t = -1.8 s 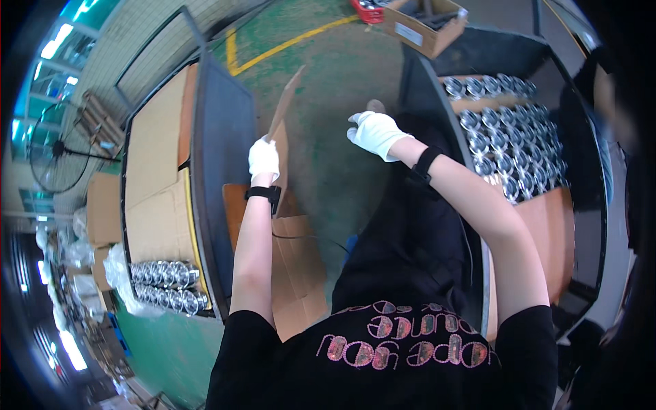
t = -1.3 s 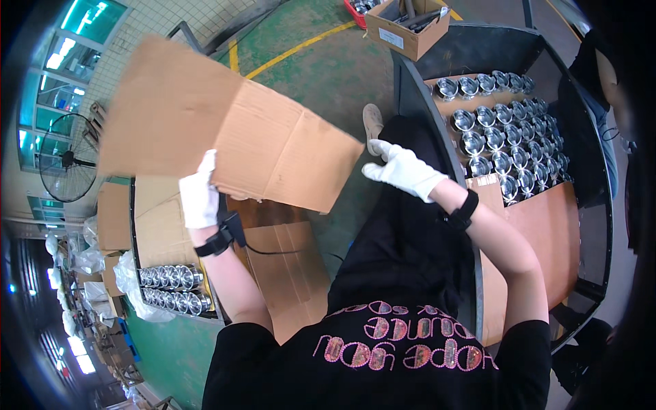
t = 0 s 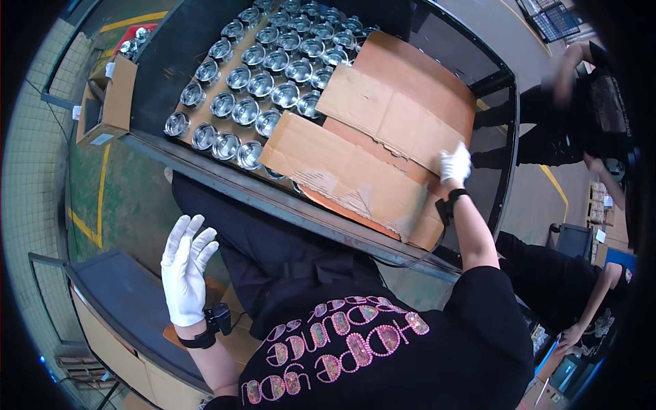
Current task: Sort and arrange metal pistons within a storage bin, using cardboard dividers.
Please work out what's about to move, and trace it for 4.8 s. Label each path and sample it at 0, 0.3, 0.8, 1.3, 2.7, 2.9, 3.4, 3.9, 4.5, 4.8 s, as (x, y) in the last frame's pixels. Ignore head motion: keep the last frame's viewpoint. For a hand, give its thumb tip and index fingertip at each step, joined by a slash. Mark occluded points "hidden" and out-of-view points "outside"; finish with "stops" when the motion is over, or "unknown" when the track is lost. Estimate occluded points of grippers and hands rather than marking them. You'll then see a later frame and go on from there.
torn cardboard strip: (351, 177) (351, 174) (366, 144) (379, 119) (382, 107) (382, 107) (378, 106) (364, 135) stops
plain cardboard strip: (393, 116) (415, 75) stops
left hand: (183, 240)/(187, 218) (184, 238)/(189, 216) (183, 240)/(191, 219) (181, 244)/(188, 225) (177, 251)/(185, 235) (172, 254)/(180, 239) (178, 256)/(187, 242) (188, 242)/(197, 230) (180, 258)/(188, 245) (183, 251)/(192, 238)
right hand: (445, 152)/(458, 145) (364, 213)/(355, 187) (382, 182)/(367, 158) (395, 155)/(380, 134) (318, 154)/(306, 144) (319, 151)/(309, 138) (420, 118)/(430, 113) (397, 148)/(410, 147) (419, 101)/(419, 104) (421, 113)/(421, 114)

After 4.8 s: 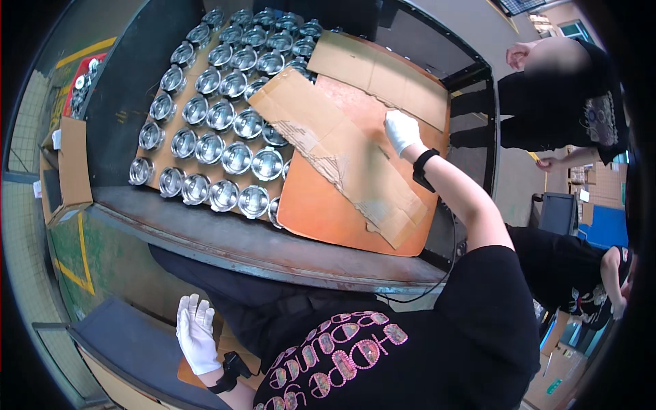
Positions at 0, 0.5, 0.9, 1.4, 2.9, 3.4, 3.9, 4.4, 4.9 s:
torn cardboard strip: (340, 156) (340, 156) (340, 156) (340, 156) (48, 260) outside (249, 338) (267, 328) (244, 330)
plain cardboard strip: (382, 78) (383, 75) (352, 122) (349, 164) (36, 242) (179, 409) (249, 332) (268, 322) (250, 328)
left hand: (181, 313)/(184, 297) (187, 335)/(190, 320) (188, 323)/(192, 306) (190, 325)/(192, 308) outside/(164, 397) outside (276, 341)/(269, 344) (297, 337)/(297, 335) (277, 327)/(273, 324)
right hand: (393, 120)/(394, 120) (391, 103)/(390, 106) (371, 160)/(374, 162) (412, 156)/(412, 159) (122, 336)/(72, 189) (136, 344)/(130, 321) (179, 275)/(182, 263) (186, 253)/(190, 241) (285, 143)/(282, 138)

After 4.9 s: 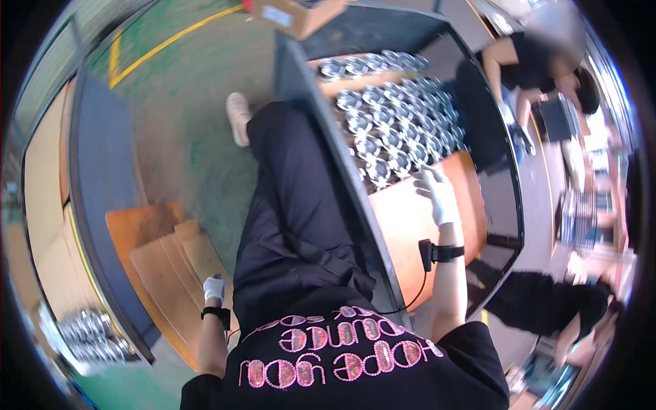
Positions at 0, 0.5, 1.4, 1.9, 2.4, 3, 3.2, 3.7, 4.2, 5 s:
shiny metal piston: (348, 100) (348, 100) (320, 106) (336, 76) (259, 133) (254, 167) (244, 163) (254, 162) (261, 162) (251, 163)
left hand: (224, 278)/(220, 273) (211, 240)/(206, 234) (216, 261)/(207, 255) (228, 242)/(220, 233) (219, 180)/(228, 162) (240, 189)/(243, 170) (235, 184)/(232, 168) (261, 180)/(230, 155) (258, 190)/(233, 159) (265, 185)/(219, 154)
right hand: (427, 172)/(420, 168) (359, 179)/(353, 177) (321, 96)/(313, 99) (351, 65)/(343, 64) (291, 123)/(275, 126) (282, 141)/(267, 143) (276, 148)/(257, 142) (270, 156)/(233, 170) (294, 145)/(242, 160) (290, 143)/(239, 158)

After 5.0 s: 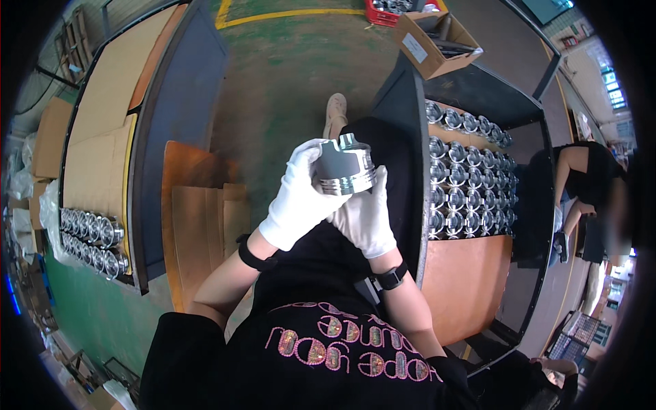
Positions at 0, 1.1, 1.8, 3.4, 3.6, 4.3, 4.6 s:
shiny metal piston: (344, 167) (347, 168) (353, 187) (358, 227) (393, 247) (422, 264) (432, 266)
left hand: (348, 191)/(324, 147) (299, 181)/(302, 157) (365, 211)/(343, 159) (360, 245)/(379, 213) (378, 270)/(412, 230) (344, 193)/(343, 156) (320, 189)/(319, 158)
right hand: (385, 166)/(334, 157) (324, 187)/(365, 154) (389, 166)/(352, 157) (387, 230)/(391, 196) (406, 253)/(413, 221) (420, 272)/(418, 269) (450, 270)/(458, 264)

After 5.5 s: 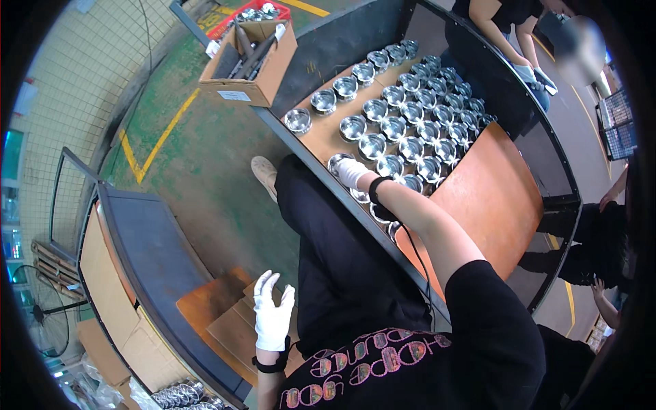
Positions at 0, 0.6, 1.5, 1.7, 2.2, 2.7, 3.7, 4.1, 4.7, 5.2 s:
shiny metal piston: (341, 166) (324, 193) (276, 249) (277, 246) (269, 250) (275, 240) (289, 255) (286, 269) (290, 260) (311, 268)
left hand: (290, 290)/(276, 276) (307, 275)/(286, 246) (288, 271)/(248, 261) (286, 268)/(246, 258) (289, 262)/(236, 261) (289, 259)/(251, 245) (318, 266)/(252, 244) (317, 282)/(251, 253) (312, 275)/(250, 253) (317, 279)/(298, 272)
right hand: (338, 169)/(338, 169) (358, 182)/(340, 171) (294, 231)/(270, 247) (300, 218)/(267, 234) (297, 222)/(257, 254) (278, 276)/(280, 220) (303, 217)/(270, 230) (289, 231)/(265, 225) (314, 209)/(290, 217) (338, 264)/(325, 223)

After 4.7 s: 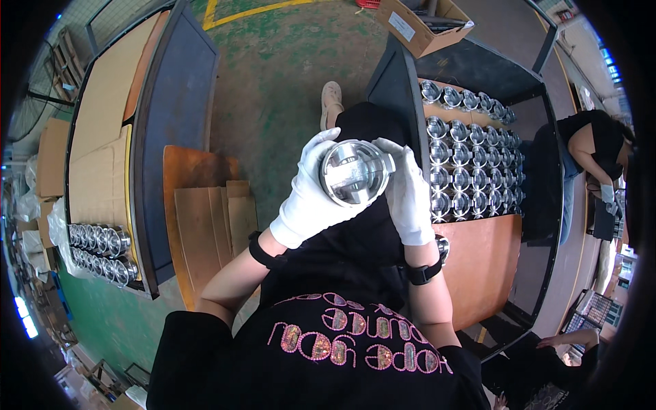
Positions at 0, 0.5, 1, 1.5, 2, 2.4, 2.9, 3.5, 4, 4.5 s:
shiny metal piston: (355, 173) (382, 190) (483, 232) (455, 248) (462, 250) stops
shiny metal piston: hidden hidden (420, 177) (420, 177) (420, 177) (396, 173) (447, 157) (370, 151) (347, 151) (351, 158)
left hand: (365, 199)/(339, 138) (372, 204)/(394, 180) (401, 198)/(416, 153) (339, 163)/(337, 130) (292, 194)/(287, 174) (280, 207)/(274, 189) (338, 198)/(339, 177) (352, 182)/(364, 159) (324, 161)/(337, 150) (354, 181)/(345, 144)
right hand: (409, 150)/(379, 141) (403, 203)/(420, 165) (484, 242)/(480, 239) (455, 256)/(449, 258) (426, 182)/(424, 179) (389, 177)/(387, 175) (448, 159)/(447, 156) (415, 166)/(398, 154) (377, 157)/(363, 146) (372, 153)/(341, 148)

